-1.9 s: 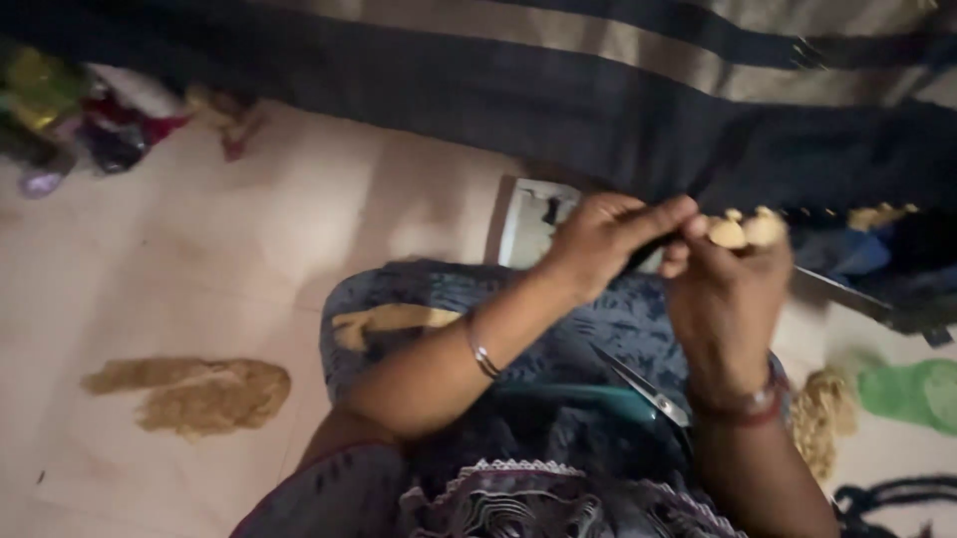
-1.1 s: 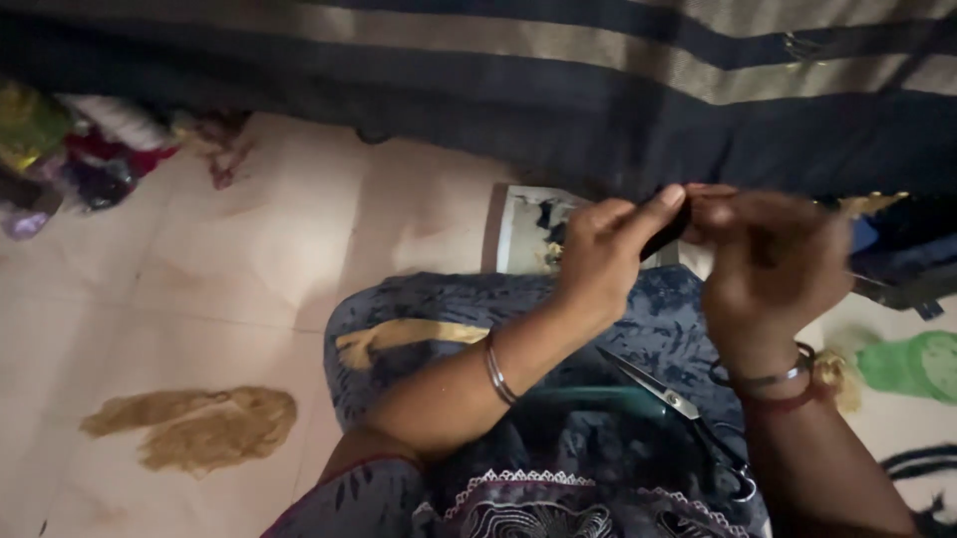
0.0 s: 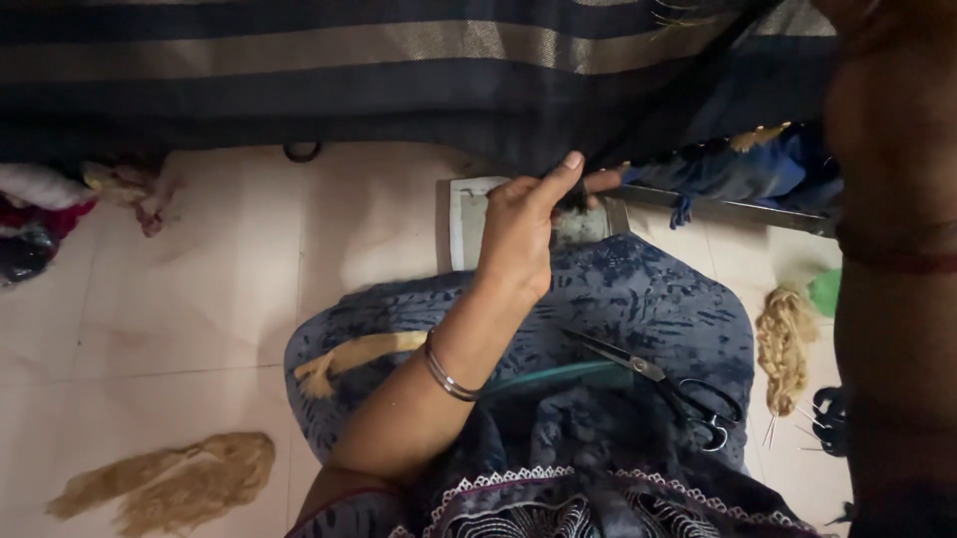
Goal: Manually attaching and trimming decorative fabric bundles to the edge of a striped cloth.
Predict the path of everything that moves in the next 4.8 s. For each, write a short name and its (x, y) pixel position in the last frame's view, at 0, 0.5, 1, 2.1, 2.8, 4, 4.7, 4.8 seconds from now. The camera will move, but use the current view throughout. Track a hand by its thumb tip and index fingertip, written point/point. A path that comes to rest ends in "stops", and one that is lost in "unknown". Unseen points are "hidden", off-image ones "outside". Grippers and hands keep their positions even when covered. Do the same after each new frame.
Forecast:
dark thread bundle with needle: (636, 123) (595, 269) (568, 209) (576, 220) (581, 222) (549, 240) (548, 235) (550, 211)
dark cloth with gold stripes: (501, 75) (507, 81) (512, 53) (518, 54) (505, 71) (503, 55) stops
short gold tie thread: hidden hidden (653, 31) (684, 166) (585, 199) (584, 182) (561, 220) (575, 192)
left hand: (574, 158)/(586, 199) (587, 198)/(594, 200) (556, 208)/(555, 203) (589, 193)/(592, 202) (577, 179)/(593, 190) (583, 200)/(570, 210) (570, 192)/(572, 189) (564, 194)/(568, 189)
right hand: outside (645, 338)/(627, 348) (587, 183)/(599, 218) (720, 189)/(711, 183) (616, 238)/(606, 204) (603, 185)/(585, 171) (575, 197)/(577, 163) (597, 186)/(594, 168)

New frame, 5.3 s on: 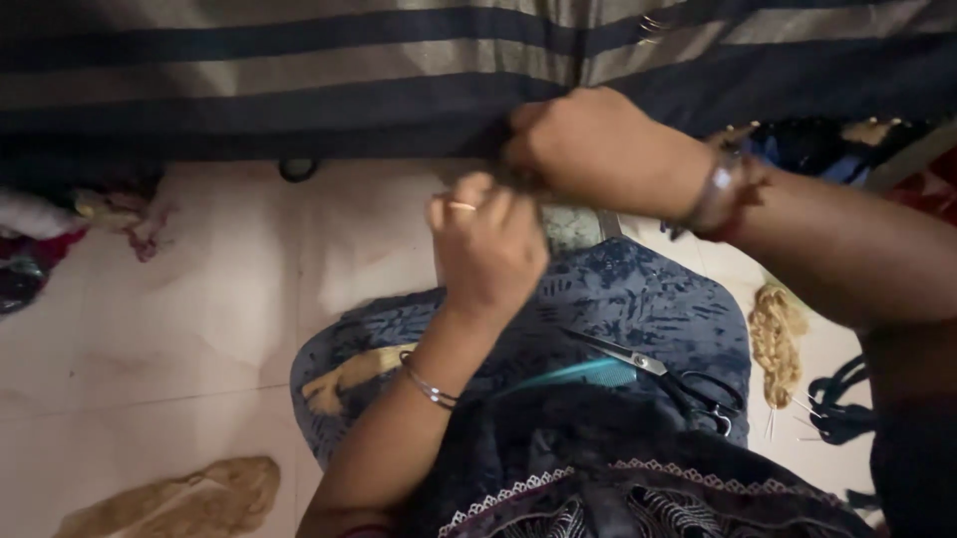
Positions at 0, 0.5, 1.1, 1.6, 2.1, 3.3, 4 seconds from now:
dark thread bundle with needle: (516, 182) (525, 230) (537, 227) (530, 214) (535, 227) (553, 204) (542, 199)
dark cloth with gold stripes: (501, 72) (490, 62) (476, 68) (483, 74) (489, 84) (533, 72) (527, 61)
short gold tie thread: (547, 195) (549, 196) (551, 187) (557, 177) (551, 186) (547, 174) (542, 189)
left hand: (536, 202)/(534, 189) (537, 204)/(532, 191) (553, 194)/(549, 189) (541, 179)/(532, 188) (548, 197)/(534, 190) (529, 175)/(525, 162) (540, 205)/(533, 200)
right hand: (536, 184)/(533, 168) (591, 226)/(570, 218) (565, 179)/(571, 180) (566, 175)/(561, 183) (558, 179)/(560, 184) (557, 181)/(558, 189) (561, 188)/(566, 186)

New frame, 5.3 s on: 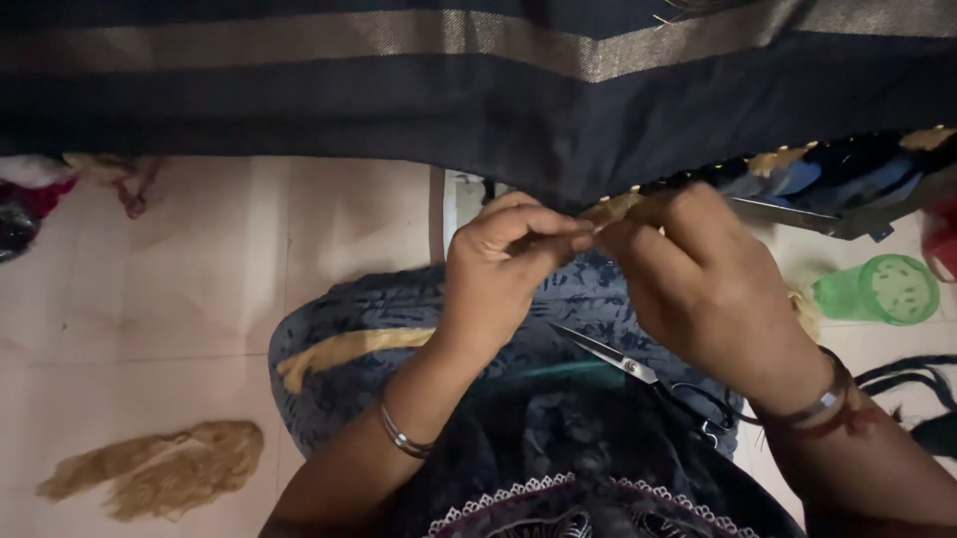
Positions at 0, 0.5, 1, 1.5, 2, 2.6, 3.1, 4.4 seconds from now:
dark thread bundle with needle: (568, 239) (566, 253) (577, 224) (562, 215) (565, 250) (577, 223) (550, 231) (550, 250)
dark cloth with gold stripes: (493, 82) (506, 85) (513, 83) (509, 83) (505, 84) (502, 78) (498, 76) (507, 75)
short gold tie thread: (595, 227) (570, 211) (589, 221) (582, 211) (581, 210) (593, 203) (566, 178) (582, 214)
left hand: (581, 242)/(583, 231) (576, 228)/(572, 225) (585, 240)/(578, 235) (585, 244)/(571, 230) (565, 202)/(554, 205) (590, 213)/(582, 200) (560, 208)/(551, 198) (550, 216)/(542, 215)
right hand: (620, 249)/(612, 233) (597, 235)/(580, 218) (615, 219)/(616, 216) (600, 218)/(601, 216) (639, 231)/(601, 209) (614, 197)/(612, 193) (591, 207)/(579, 184) (613, 228)/(620, 225)

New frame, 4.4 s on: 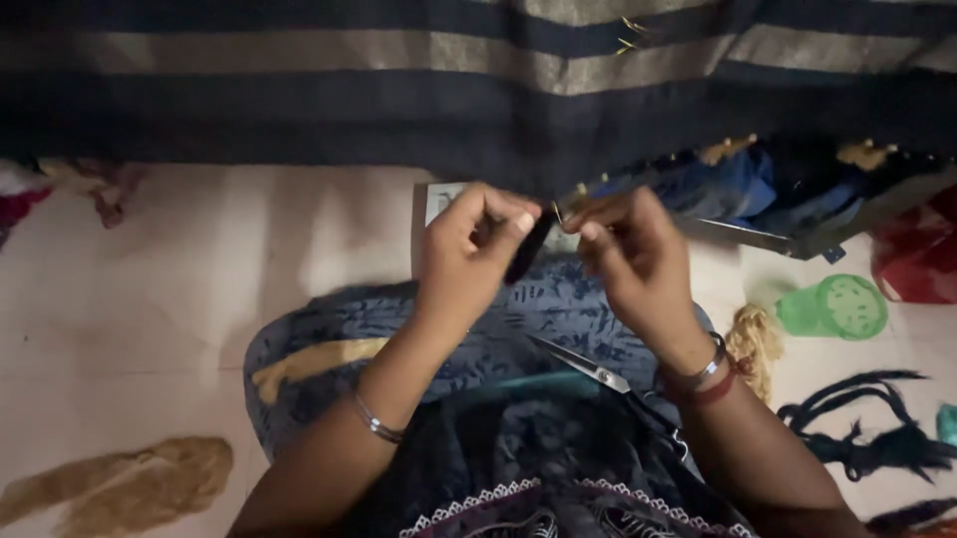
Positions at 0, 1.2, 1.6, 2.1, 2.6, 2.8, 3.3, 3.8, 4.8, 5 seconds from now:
dark thread bundle with needle: (528, 247) (502, 186) (481, 183) (501, 222) (508, 220) (508, 226) (489, 241) (499, 245) (630, 211) (625, 261)
black-handled scissors: (619, 387) (652, 346) (617, 292) (674, 254) (598, 205) (598, 208) (641, 333) (580, 347) (607, 381) (607, 381)
dark cloth with gold stripes: (486, 82) (448, 82) (424, 77) (437, 73) (452, 68) (453, 70) (467, 70) (467, 70) (442, 76) (461, 69)
short gold tie thread: (558, 214) (510, 171) (485, 170) (519, 170) stops
left hand: (528, 214)/(520, 214) (494, 184)/(486, 189) (473, 174)/(464, 183) (515, 187)/(527, 190) (515, 201)/(530, 206) (514, 202)/(529, 207) (500, 234)/(512, 236) (491, 213)/(519, 224) (560, 153)/(567, 175) (553, 168)/(545, 188)
right hand: (587, 226)/(593, 223) (671, 420)/(675, 403) (656, 366)/(652, 347) (716, 334)/(729, 295) (642, 288)/(665, 221) (635, 297)/(668, 237) (673, 375)/(664, 343) (553, 328)/(536, 304) (651, 212)/(649, 208) (634, 219)/(655, 175)

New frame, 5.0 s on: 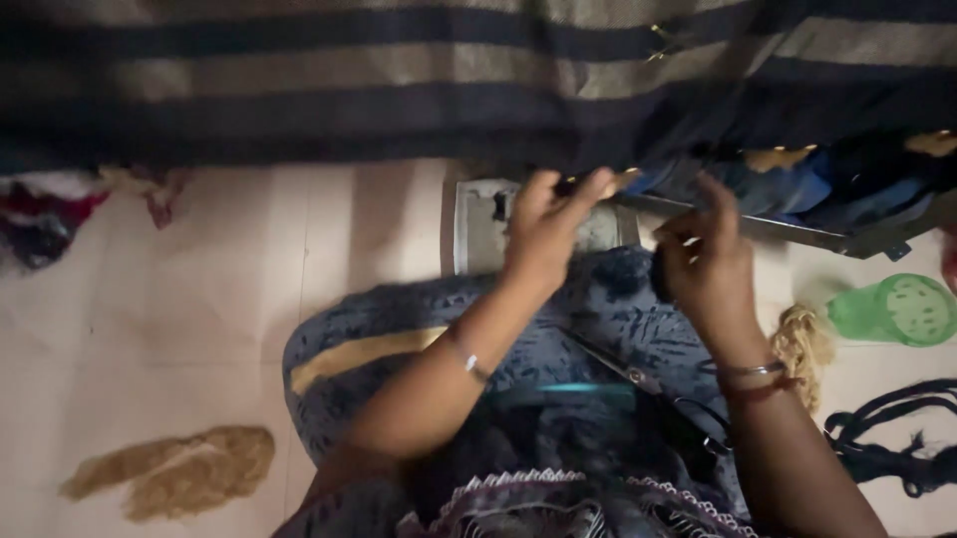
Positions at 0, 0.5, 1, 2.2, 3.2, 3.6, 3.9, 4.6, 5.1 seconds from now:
dark thread bundle with needle: (665, 269) (581, 266) (570, 277) (569, 258) (583, 250) (586, 206) (609, 203) (572, 241) (580, 252)
dark cloth with gold stripes: (508, 82) (530, 112) (529, 114) (521, 103) (518, 103) (518, 108) (514, 107) (523, 69) (522, 73)
left hand: (595, 177)/(587, 196) (572, 233)/(569, 238) (584, 239)/(584, 255) (571, 200)/(579, 231) (570, 202)/(556, 255) (570, 195)/(579, 220) (572, 212)/(575, 227) (560, 237)/(558, 228) (578, 223)/(585, 232)
right hand: (675, 227)/(697, 184) (613, 254)/(602, 248) (598, 245)/(590, 253) (619, 199)/(635, 200) (651, 172)/(674, 172) (741, 74)/(754, 80) (777, 121)/(801, 119) (587, 207)/(586, 208) (595, 253)/(591, 264)

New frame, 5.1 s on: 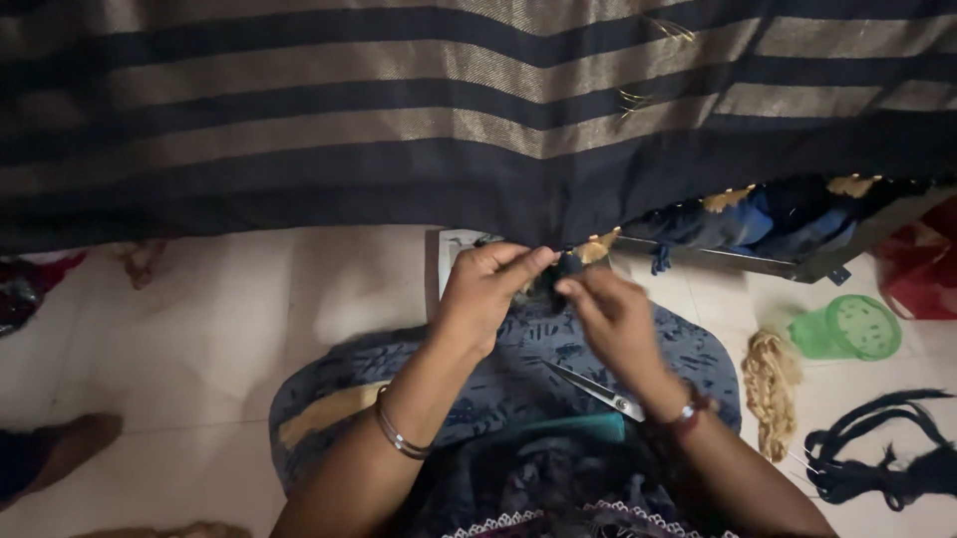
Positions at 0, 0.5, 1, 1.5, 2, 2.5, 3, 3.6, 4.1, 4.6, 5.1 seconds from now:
dark thread bundle with needle: (550, 284) (538, 288) (555, 277) (552, 273) (546, 267) (534, 294) (531, 250) (530, 286) (509, 273) (526, 276) (508, 272)
dark cloth with gold stripes: (486, 120) (491, 128) (482, 142) (467, 156) (461, 152) (485, 149) (475, 125) (501, 136) (498, 132) (488, 135) (495, 140)
short gold tie thread: (634, 105) (671, 115) (563, 293) (587, 284) (572, 305) (574, 267) (535, 226) (548, 255) (547, 254) (545, 252) hidden
left hand: (546, 257)/(555, 265) (545, 258)/(547, 261) (547, 248)/(561, 254) (545, 245)/(560, 255) (537, 241)/(555, 250) (558, 271)/(549, 279) (541, 249)/(545, 246) (542, 256)/(549, 252) (539, 258)/(532, 248) (540, 251)/(542, 244) (542, 260)/(533, 253)
right hand: (566, 283)/(564, 294) (682, 115)/(695, 106) (557, 335)/(561, 321) (632, 313)/(627, 310) (594, 330)/(592, 271) (610, 285)/(588, 259) (520, 217)/(517, 218) (559, 266)/(563, 249) (547, 234)/(520, 227) (555, 257)/(560, 240) (574, 255)/(546, 245)

